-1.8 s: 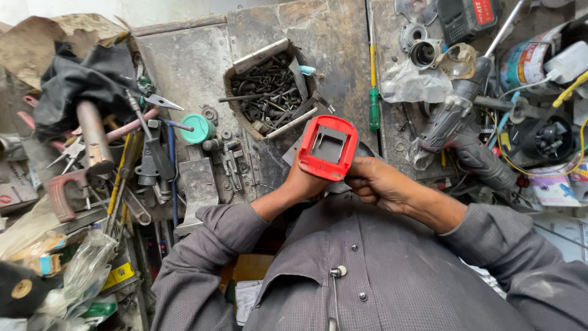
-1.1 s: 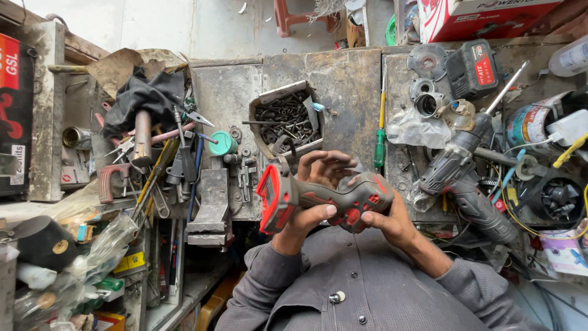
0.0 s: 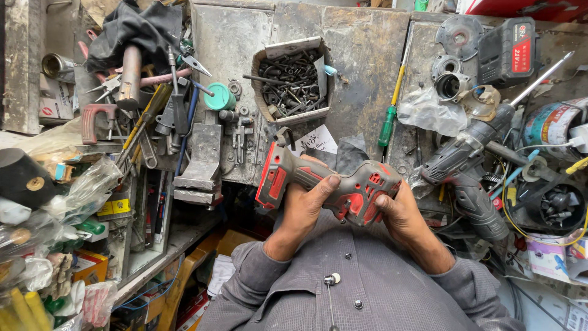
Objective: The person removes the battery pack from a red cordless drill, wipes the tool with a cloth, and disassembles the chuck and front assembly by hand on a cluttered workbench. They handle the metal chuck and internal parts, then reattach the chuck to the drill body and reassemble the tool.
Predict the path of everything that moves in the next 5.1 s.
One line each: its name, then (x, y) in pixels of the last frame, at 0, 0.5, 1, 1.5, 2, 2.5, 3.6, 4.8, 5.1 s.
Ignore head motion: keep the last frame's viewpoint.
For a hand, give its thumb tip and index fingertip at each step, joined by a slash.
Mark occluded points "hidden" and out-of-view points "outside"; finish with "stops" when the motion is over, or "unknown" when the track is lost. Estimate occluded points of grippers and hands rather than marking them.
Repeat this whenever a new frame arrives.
red and gray cordless drill: (331, 186) (332, 183) (332, 179) (337, 173) (334, 173) (319, 177) (339, 176) (340, 180) (341, 181)
small blue-handled screwdriver: hidden hidden hidden hidden (381, 158) (350, 174) (356, 177) stops
left hand: (336, 177)/(327, 173) (338, 189)/(330, 171) (319, 197)/(315, 185) (340, 180)/(330, 174) (339, 178)/(325, 175) (324, 173)/(321, 175) (345, 178)/(331, 180) (347, 185)/(334, 157) (350, 186)/(337, 154)
right hand: (380, 201)/(365, 174) (371, 195)/(364, 166) (357, 170)/(355, 158) (352, 174)/(349, 153) (361, 163)/(367, 134) (348, 179)/(349, 169) (361, 184)/(369, 184) (369, 179)/(375, 180) (355, 175)/(375, 183)

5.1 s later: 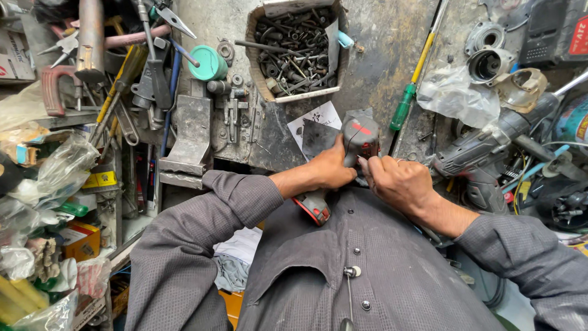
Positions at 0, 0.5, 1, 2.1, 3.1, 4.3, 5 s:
red and gray cordless drill: (344, 164) (346, 168) (341, 158) (331, 164) (339, 144) (355, 148) (304, 154)
small blue-handled screwdriver: (362, 160) (365, 161) (372, 162) (390, 152) (397, 140) (403, 148) (412, 136)
left hand: (353, 171)/(341, 133) (352, 175)/(336, 135) (355, 170)/(345, 132) (333, 144)/(353, 147) (357, 134)/(361, 125) (351, 173)/(359, 104) (293, 168)/(319, 133)
right hand: (361, 163)/(382, 173) (364, 154)/(371, 176) (372, 155)/(368, 167) (385, 156)/(378, 139) (396, 146)/(394, 130) (404, 145)/(401, 133) (396, 132)/(399, 124)

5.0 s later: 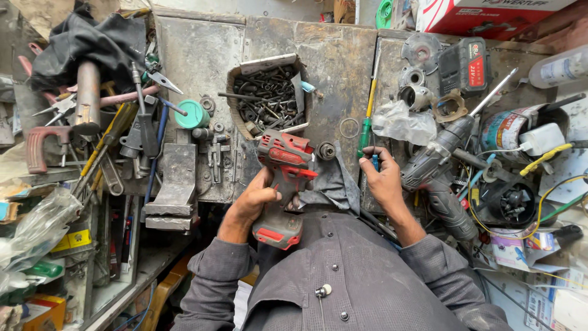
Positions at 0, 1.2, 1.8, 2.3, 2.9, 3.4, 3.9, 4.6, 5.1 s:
red and gray cordless drill: (285, 184) (293, 191) (297, 191) (322, 208) (308, 210) (295, 203) (286, 200) (285, 196) (288, 183)
small blue-handled screwdriver: (375, 160) (336, 181) hidden hidden hidden (336, 181) stops
left hand: (276, 197)/(296, 165) (287, 195)/(303, 189) (282, 182)/(309, 191) (313, 179)/(336, 211) (293, 184)/(333, 155) (285, 172)/(311, 150) (283, 161)/(303, 158) (281, 155)/(300, 152) (298, 162)/(279, 137)
right hand: (362, 159)/(363, 152) (331, 184)/(336, 174) (327, 179)/(338, 148) (383, 156)/(331, 169) (374, 176)/(324, 172) (371, 153)/(356, 153) (365, 162)/(360, 161) (344, 177)/(346, 170) (338, 183)/(342, 176)

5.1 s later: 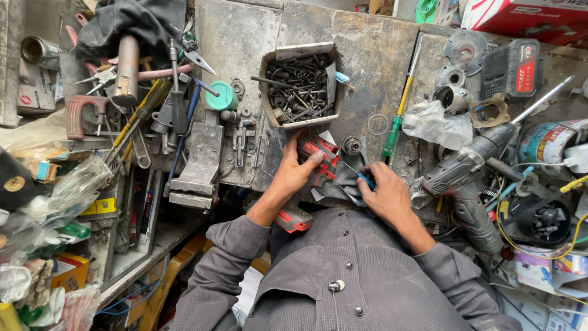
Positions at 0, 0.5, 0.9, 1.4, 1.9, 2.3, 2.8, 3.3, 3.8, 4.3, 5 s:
red and gray cordless drill: (309, 175) (323, 174) (323, 170) (323, 170) (323, 170) (323, 170) (323, 170) (325, 171) (320, 181) stops
small blue-handled screwdriver: (362, 177) (373, 180) (367, 184) (326, 187) (325, 193) (330, 190) (332, 191) (350, 184) (347, 184) (330, 173) hidden
gray cloth rag: (345, 180) (345, 180) (345, 180) (345, 180) (344, 184) (345, 190) (328, 185) (331, 183) (327, 179) (315, 180) (297, 176)
left hand: (322, 154)/(304, 127) (326, 154)/(298, 130) (317, 169)/(300, 151) (320, 175)/(324, 177) (323, 182)/(325, 180) (325, 179)/(324, 181) (332, 183)/(331, 185) (334, 187)/(320, 171) (328, 195)/(317, 176) (333, 197)/(316, 166) (332, 183)/(329, 167)
right hand: (360, 180)/(365, 173) (372, 185)/(377, 177) (364, 190)/(368, 183) (348, 194)/(353, 185) (359, 201)/(367, 195) (388, 212)/(388, 219) (338, 202)/(344, 189) (358, 190)/(362, 180) (360, 189)/(361, 183) (346, 181)/(345, 169) (344, 179)/(343, 168)

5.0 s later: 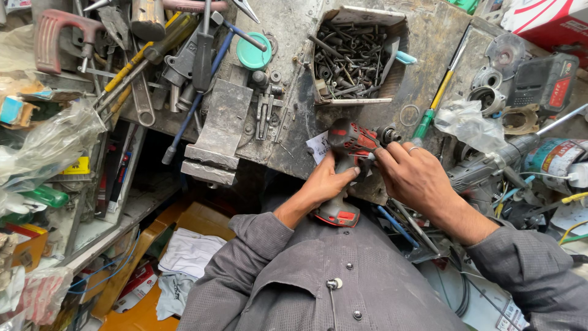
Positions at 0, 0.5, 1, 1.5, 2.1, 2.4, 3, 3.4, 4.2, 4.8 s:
red and gray cordless drill: (345, 165) (347, 164) (350, 163) (354, 163) (358, 167) (357, 166) (354, 164) (346, 165) (339, 168) (342, 163)
small blue-handled screwdriver: hidden hidden hidden hidden hidden hidden hidden (386, 165) (387, 182) (382, 181)
gray cloth rag: (367, 164) (367, 163) (363, 162) (367, 172) (366, 168) (372, 170) (374, 173) (366, 161) (379, 169) (384, 172)
left hand: (357, 170)/(351, 152) (361, 168)/(361, 166) (360, 169)/(356, 162) (364, 171)/(350, 160) (365, 178)/(346, 164) (365, 178)/(347, 165) (361, 173)/(349, 163) (356, 176)/(353, 165) (348, 182)/(340, 164) (348, 182)/(336, 165)
right hand: (379, 168)/(381, 157) (382, 166)/(383, 157) (386, 168)/(379, 154) (386, 163)/(390, 163) (381, 171)/(387, 167) (374, 159)/(376, 169) (377, 159)/(373, 166) (386, 172)/(389, 162) (384, 189)/(386, 180) (377, 185)/(380, 177)

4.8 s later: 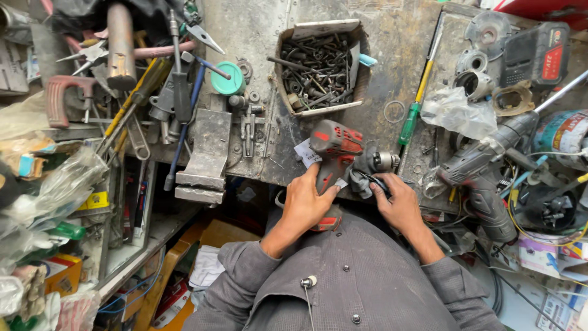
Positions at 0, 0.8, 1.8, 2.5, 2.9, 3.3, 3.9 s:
red and gray cordless drill: (329, 169) (332, 172) (314, 167) (315, 170) (318, 172) (320, 174) (332, 180)
gray cloth rag: (362, 175) (363, 176) (370, 176) (365, 180) (384, 183) stops
metal chuck assembly: (384, 161) (384, 161) (384, 161) (384, 161) (384, 161) (386, 162) (410, 165)
white printed paper card: (307, 153) (307, 153) (343, 158) (354, 174) (384, 175) stops
left hand: (336, 187)/(324, 171) (340, 190)/(339, 169) (324, 174)/(320, 164) (323, 182)/(321, 167) (324, 187)/(328, 170) (325, 190)/(330, 172) (327, 195)/(342, 186)
right hand: (372, 185)/(375, 177) (377, 187)/(380, 177) (374, 190)/(378, 180) (362, 191)/(373, 173) (386, 171)/(408, 154) (377, 170)/(392, 149) (421, 171)/(403, 147)

